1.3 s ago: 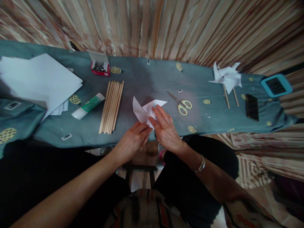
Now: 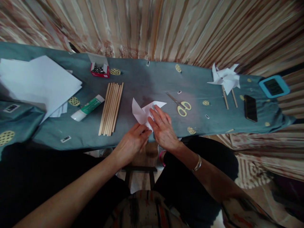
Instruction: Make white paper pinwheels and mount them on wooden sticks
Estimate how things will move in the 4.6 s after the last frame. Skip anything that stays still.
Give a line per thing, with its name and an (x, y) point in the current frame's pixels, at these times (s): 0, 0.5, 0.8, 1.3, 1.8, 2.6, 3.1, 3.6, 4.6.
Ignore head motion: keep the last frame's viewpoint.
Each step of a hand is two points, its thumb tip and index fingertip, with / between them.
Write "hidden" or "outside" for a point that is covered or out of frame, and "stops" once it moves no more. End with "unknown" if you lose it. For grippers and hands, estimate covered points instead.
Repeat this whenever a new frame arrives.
white paper pinwheel: (148, 119) (147, 119) (148, 119) (148, 119) (148, 117) (148, 118) (148, 118) (147, 118) (147, 112)
left hand: (148, 137)/(153, 135) (147, 137)/(152, 135) (147, 137)/(152, 134) (147, 138)/(152, 135) (147, 137)/(151, 135) (147, 138)/(151, 136) (148, 137)/(152, 135) (148, 137)/(152, 132) (115, 116)/(116, 116)
right hand: (152, 126)/(146, 120) (151, 124)/(144, 119) (156, 124)/(148, 119) (157, 125)/(148, 119) (159, 123)/(148, 118) (158, 122)/(150, 119) (166, 118)/(154, 110) (157, 116)/(158, 102) (155, 103)/(151, 91)

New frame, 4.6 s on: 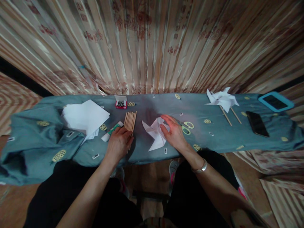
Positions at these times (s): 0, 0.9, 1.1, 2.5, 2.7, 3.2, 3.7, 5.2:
small metal thumbtack: hidden hidden hidden hidden hidden (124, 104) (149, 136) (159, 153)
left hand: (132, 137)/(133, 136) (134, 133)/(136, 132) (141, 137)/(142, 137) (145, 145)/(146, 147) (145, 145)/(147, 146) (130, 128)/(132, 124) (150, 139)/(148, 137) (162, 149)/(159, 143)
right hand: (162, 125)/(159, 116) (162, 121)/(159, 115) (156, 121)/(154, 121) (122, 104)/(122, 105) (121, 103)/(122, 104) (125, 103)/(125, 105) (151, 137)/(148, 139) (179, 137)/(175, 133)

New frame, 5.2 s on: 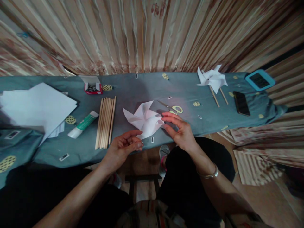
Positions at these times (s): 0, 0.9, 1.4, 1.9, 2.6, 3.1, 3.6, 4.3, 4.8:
small metal thumbtack: (142, 146) (146, 149) (147, 147) (168, 128) (154, 134) (150, 135) stops
left hand: (144, 141)/(142, 134) (149, 149)/(148, 136) (147, 146)/(147, 135) (151, 143)/(157, 137) (149, 140)/(153, 130) (149, 138)/(153, 132) (148, 137)/(153, 132) (144, 135)/(147, 129) (128, 127)/(125, 120)
right hand: (165, 125)/(161, 120) (147, 152)/(147, 150) (149, 148)/(150, 149) (170, 128)/(170, 129) (156, 134)/(155, 138) (153, 136)/(151, 138) (152, 134)/(150, 136) stops

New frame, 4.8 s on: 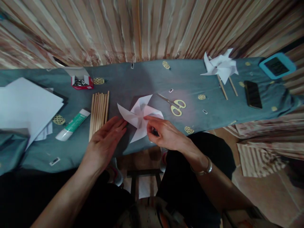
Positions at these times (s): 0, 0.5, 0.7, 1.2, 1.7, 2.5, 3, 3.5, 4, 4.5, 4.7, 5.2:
white paper pinwheel: (142, 118) (146, 117) (146, 117) (147, 116) (144, 115) (117, 124) (114, 119) (112, 124) (111, 125) (109, 126) (115, 122) (119, 125)
small metal thumbtack: (148, 132) (149, 133) (149, 133) (150, 133) (148, 135) (129, 147) (132, 140) (129, 145) (127, 147) (127, 145) (127, 148) (135, 139)
left hand: (122, 128)/(120, 119) (140, 122)/(139, 111) (144, 122)/(139, 111) (145, 118)/(139, 105) (143, 116)/(133, 102) (121, 124)/(111, 105) (121, 128)/(112, 105) (123, 124)/(117, 115) (121, 123)/(116, 116) (120, 123)/(114, 116) (120, 122)/(113, 114) (125, 125)/(119, 116)
right hand: (151, 132)/(149, 135) (152, 134)/(150, 136) (152, 134)/(150, 136) (152, 134)/(151, 137) (151, 136)/(149, 138) (133, 148)/(134, 153) (134, 144)/(136, 144) (131, 147)/(133, 150) (130, 149)/(130, 151) (129, 148)/(130, 149) (131, 149)/(130, 152) (139, 142)/(136, 142)

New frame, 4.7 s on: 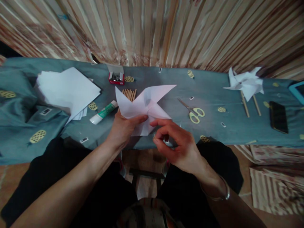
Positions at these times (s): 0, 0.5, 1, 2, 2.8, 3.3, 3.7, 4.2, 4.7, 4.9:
white paper pinwheel: (147, 114) (152, 116) (155, 121) (154, 123) (147, 111) stops
small metal thumbtack: (153, 139) (165, 131) (157, 127) (157, 127) (155, 130) (155, 128) (156, 127) stops
left hand: (149, 116)/(143, 107) (153, 119)/(147, 110) (158, 125)/(152, 113) (158, 125)/(153, 111) (148, 113)/(141, 99) (150, 115)/(144, 105) (150, 115)/(145, 106) (151, 116)/(144, 107) (149, 114)/(144, 107) (147, 113)/(144, 110)
right hand: (157, 141)/(157, 143) (168, 134)/(167, 134) (158, 132)/(158, 132) (159, 130)/(158, 130) (160, 134)/(156, 134) (160, 132)/(156, 131) (160, 129)/(156, 130) stops

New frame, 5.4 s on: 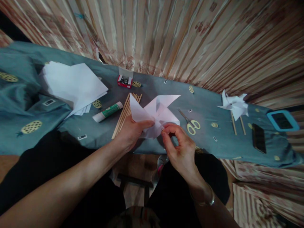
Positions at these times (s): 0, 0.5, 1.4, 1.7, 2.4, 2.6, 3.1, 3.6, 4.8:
white paper pinwheel: (156, 119) (157, 119) (154, 115) (158, 122) (160, 125) stops
small metal thumbtack: (162, 129) (162, 129) (158, 136) (161, 133) (160, 131) (160, 131) (161, 131) (161, 131) (159, 128)
left hand: (157, 122)/(153, 114) (158, 123)/(152, 113) (155, 117)/(149, 110) (160, 124)/(155, 120) (161, 128)/(158, 125) (161, 129)/(158, 125) (159, 129)/(158, 127) (164, 133)/(163, 127) (160, 129)/(156, 122)
right hand: (165, 133)/(163, 135) (165, 133)/(162, 134) (162, 143)/(159, 142) (166, 138)/(163, 136) (164, 134)/(161, 134) (164, 134)/(161, 134) (164, 134)/(161, 134) (164, 134)/(162, 134) (161, 129)/(166, 117)

